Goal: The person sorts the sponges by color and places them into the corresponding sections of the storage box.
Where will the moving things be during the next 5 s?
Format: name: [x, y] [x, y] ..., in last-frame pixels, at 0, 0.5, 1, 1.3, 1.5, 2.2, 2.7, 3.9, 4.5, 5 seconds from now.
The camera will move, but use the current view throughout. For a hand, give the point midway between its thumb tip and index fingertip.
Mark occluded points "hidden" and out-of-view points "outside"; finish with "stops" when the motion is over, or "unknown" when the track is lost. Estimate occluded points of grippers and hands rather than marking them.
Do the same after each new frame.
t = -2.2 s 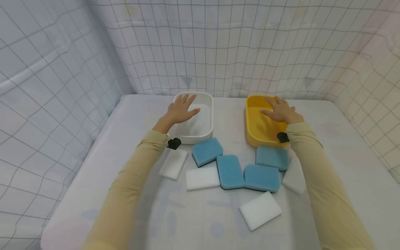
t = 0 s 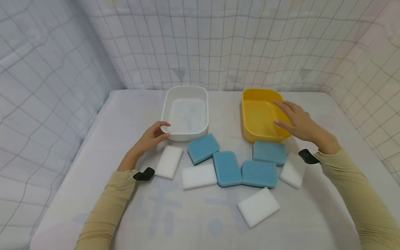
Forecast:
white rectangular sponge: [292, 171] [292, 171] [292, 171] [292, 171] [292, 171] [292, 170] [294, 169] [287, 150] [264, 134] [248, 125]
right hand: [268, 112] [293, 149] [293, 170] [291, 171] [288, 173] [287, 173] [291, 172] [286, 155] [263, 138] [245, 129]

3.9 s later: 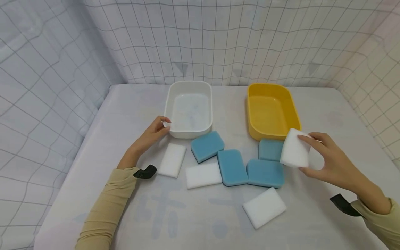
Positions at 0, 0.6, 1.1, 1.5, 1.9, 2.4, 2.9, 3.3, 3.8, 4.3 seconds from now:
white rectangular sponge: [296, 149] [272, 132] [255, 122] [241, 119] [228, 114] [214, 111] [206, 110] [200, 110] [196, 114] [197, 120]
right hand: [295, 154] [270, 136] [252, 126] [239, 122] [226, 117] [211, 114] [203, 112] [197, 114] [192, 116] [191, 116]

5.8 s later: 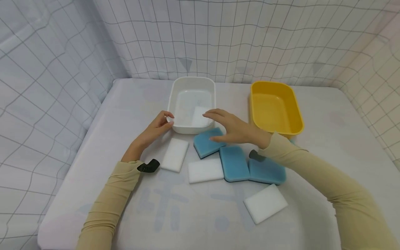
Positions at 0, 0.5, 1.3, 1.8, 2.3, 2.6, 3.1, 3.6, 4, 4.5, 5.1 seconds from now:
white rectangular sponge: [206, 171] [206, 171] [206, 171] [206, 171] [206, 171] [206, 171] [205, 170] [201, 167] [201, 160] [201, 153] [203, 137]
right hand: [201, 127] [200, 143] [202, 165] [202, 170] [203, 171] [202, 172] [202, 171] [199, 168] [198, 162] [199, 155] [200, 139]

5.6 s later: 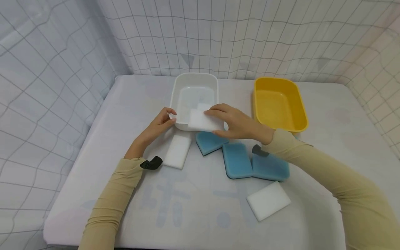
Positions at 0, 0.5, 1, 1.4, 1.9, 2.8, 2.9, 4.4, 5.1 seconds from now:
white rectangular sponge: [206, 121] [204, 115] [200, 109] [200, 107] [199, 106] [200, 113] stops
right hand: [203, 123] [202, 117] [198, 111] [198, 109] [196, 109] [197, 110] [196, 109] [192, 122] [182, 138]

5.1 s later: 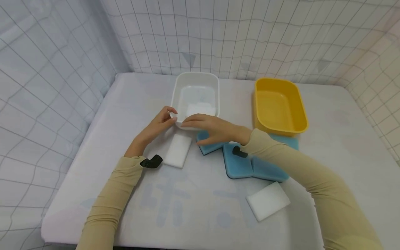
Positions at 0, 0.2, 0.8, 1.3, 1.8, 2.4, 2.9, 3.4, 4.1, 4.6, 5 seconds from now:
white rectangular sponge: [177, 151] [177, 151] [177, 151] [177, 151] [180, 154] [176, 153] [174, 146] [179, 125] [194, 99] [199, 94] [199, 94]
right hand: [183, 136] [178, 142] [177, 148] [175, 150] [174, 149] [172, 151] [172, 144] [177, 126] [190, 101] [194, 98] [195, 96]

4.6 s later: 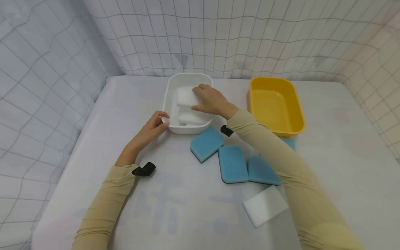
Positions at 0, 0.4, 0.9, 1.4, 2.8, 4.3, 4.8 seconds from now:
right hand: [187, 100] [188, 98] [189, 97] [191, 95] [206, 114] [237, 193] [248, 205]

